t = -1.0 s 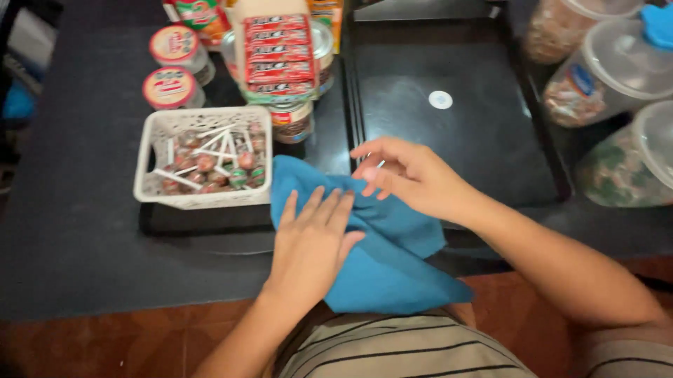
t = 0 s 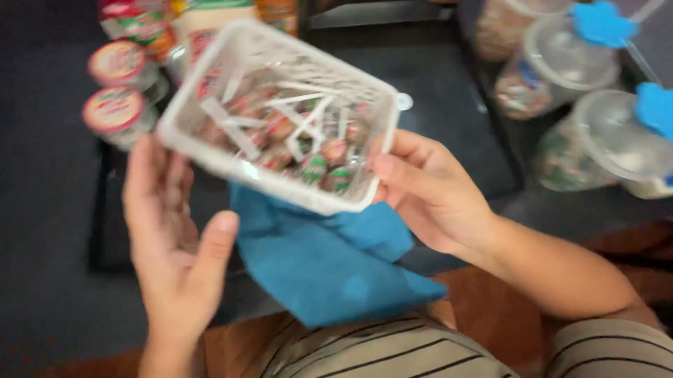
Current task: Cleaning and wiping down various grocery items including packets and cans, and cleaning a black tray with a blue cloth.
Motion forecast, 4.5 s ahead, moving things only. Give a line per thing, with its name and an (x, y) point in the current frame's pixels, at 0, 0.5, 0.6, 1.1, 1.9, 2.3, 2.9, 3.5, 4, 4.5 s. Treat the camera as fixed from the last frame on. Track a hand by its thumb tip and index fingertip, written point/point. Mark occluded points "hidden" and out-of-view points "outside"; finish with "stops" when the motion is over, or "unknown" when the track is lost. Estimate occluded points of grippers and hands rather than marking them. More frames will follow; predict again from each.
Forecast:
blue cloth: (326, 257) (343, 239) (342, 238) (344, 250) (346, 248) (351, 246) (352, 251) (339, 251) (343, 243) (343, 240)
white basket of lollipops: (282, 121) (478, 7) (476, 6) (470, 27) stops
Alka candy display box: (208, 42) (208, 42) (208, 42) (208, 42) (337, 28) (400, 48) (406, 30) (397, 36) stops
tin can with red logo: (283, 68) (283, 68) (283, 68) (283, 68) (283, 68) (283, 68) (283, 68) (277, 65) (346, 28) (336, 3)
left hand: (230, 221)/(155, 146) (319, 246)/(322, 204) (319, 247)/(321, 206) (327, 246)/(327, 209) (327, 247)/(327, 210) (325, 248)/(326, 208) (332, 249)/(331, 212) (325, 250)/(322, 213) (327, 248)/(325, 210) (329, 244)/(324, 207)
right hand: (375, 162)/(365, 166) (473, 27)/(473, 47) (471, 27)/(472, 47) (428, 53)/(427, 65) (390, 64)/(377, 48) (434, 69)/(432, 73) (386, 84)/(380, 75) (269, 87)/(261, 11) (339, 34)/outside (272, 96)/(254, 44)

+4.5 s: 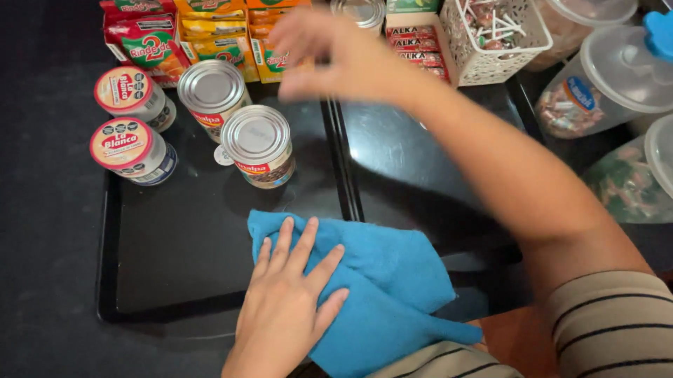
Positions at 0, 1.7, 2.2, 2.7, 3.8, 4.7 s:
blue cloth: (363, 289) (354, 292) (357, 298) (355, 294) (398, 135) (350, 253)
tin can with red logo: (214, 98) (226, 96) (289, 71) (393, 30) stops
left hand: (346, 291)/(340, 248) (343, 289)/(339, 246) (345, 293)/(339, 249) (299, 288)/(298, 286) (143, 111)/(236, 69) (178, 219)/(174, 236)
right hand: (277, 131)/(255, 70) (220, 116)/(228, 39) unknown

